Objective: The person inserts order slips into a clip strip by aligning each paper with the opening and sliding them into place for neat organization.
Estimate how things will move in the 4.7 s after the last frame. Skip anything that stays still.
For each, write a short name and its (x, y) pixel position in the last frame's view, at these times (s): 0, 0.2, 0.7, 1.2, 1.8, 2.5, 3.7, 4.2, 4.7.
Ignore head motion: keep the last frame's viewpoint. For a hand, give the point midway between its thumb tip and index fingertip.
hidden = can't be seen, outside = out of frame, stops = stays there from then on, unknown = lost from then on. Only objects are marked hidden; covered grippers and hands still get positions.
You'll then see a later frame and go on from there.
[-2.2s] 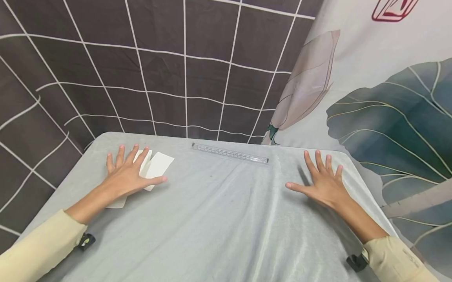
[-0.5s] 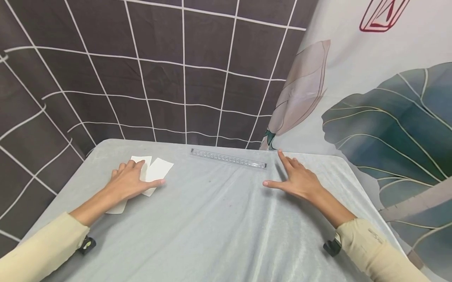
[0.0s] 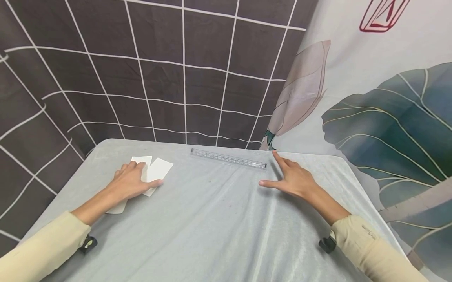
right hand: (271, 165) (270, 165) (267, 167) stops

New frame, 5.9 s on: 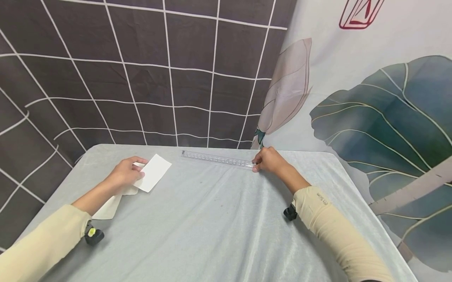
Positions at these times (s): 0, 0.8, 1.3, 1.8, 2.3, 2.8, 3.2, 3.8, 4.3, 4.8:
white paper order slip: (152, 172) (154, 170) (156, 170) (158, 169) (159, 168) (161, 169) (162, 167) (164, 168) stops
left hand: (144, 169) (146, 168) (149, 168) (150, 167) (152, 167) (156, 168) (156, 166) (158, 166) stops

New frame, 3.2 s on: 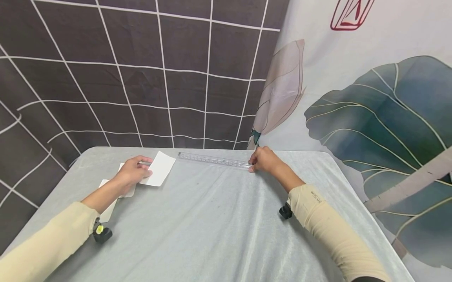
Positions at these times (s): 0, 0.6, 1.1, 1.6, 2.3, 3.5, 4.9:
white paper order slip: (158, 168) (160, 169) (163, 170) (163, 169) (165, 168) (169, 169) (175, 170)
left hand: (152, 167) (154, 168) (157, 168) (157, 168) (160, 167) (164, 167) (170, 165)

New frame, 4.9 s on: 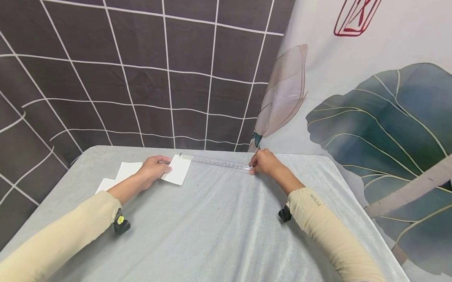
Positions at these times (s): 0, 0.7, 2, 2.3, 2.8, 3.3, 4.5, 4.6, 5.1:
white paper order slip: (177, 170) (178, 170) (181, 169) (181, 169) (182, 169) (184, 170) stops
left hand: (172, 165) (174, 165) (178, 164) (178, 164) (179, 165) (181, 165) (183, 164) stops

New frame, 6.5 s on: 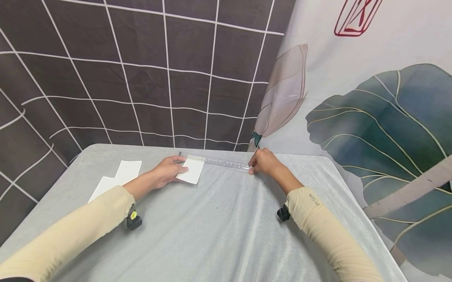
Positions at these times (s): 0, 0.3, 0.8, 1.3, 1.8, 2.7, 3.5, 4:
white paper order slip: (191, 170) (191, 170) (192, 170) (194, 170) (195, 171) (196, 171) (199, 172) (202, 173)
left hand: (188, 165) (189, 165) (190, 165) (192, 166) (193, 166) (193, 167) (196, 167) (198, 167)

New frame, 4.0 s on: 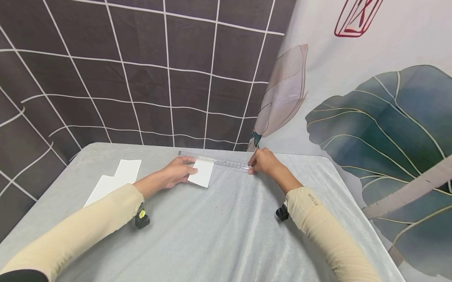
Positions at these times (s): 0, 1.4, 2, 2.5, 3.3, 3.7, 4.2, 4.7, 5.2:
white paper order slip: (201, 172) (206, 172) (207, 172) (208, 172) (211, 173) (212, 173) (213, 174) (214, 174) (217, 174)
left hand: (198, 167) (202, 167) (204, 167) (205, 168) (207, 168) (208, 169) (209, 169) (210, 169) (213, 169)

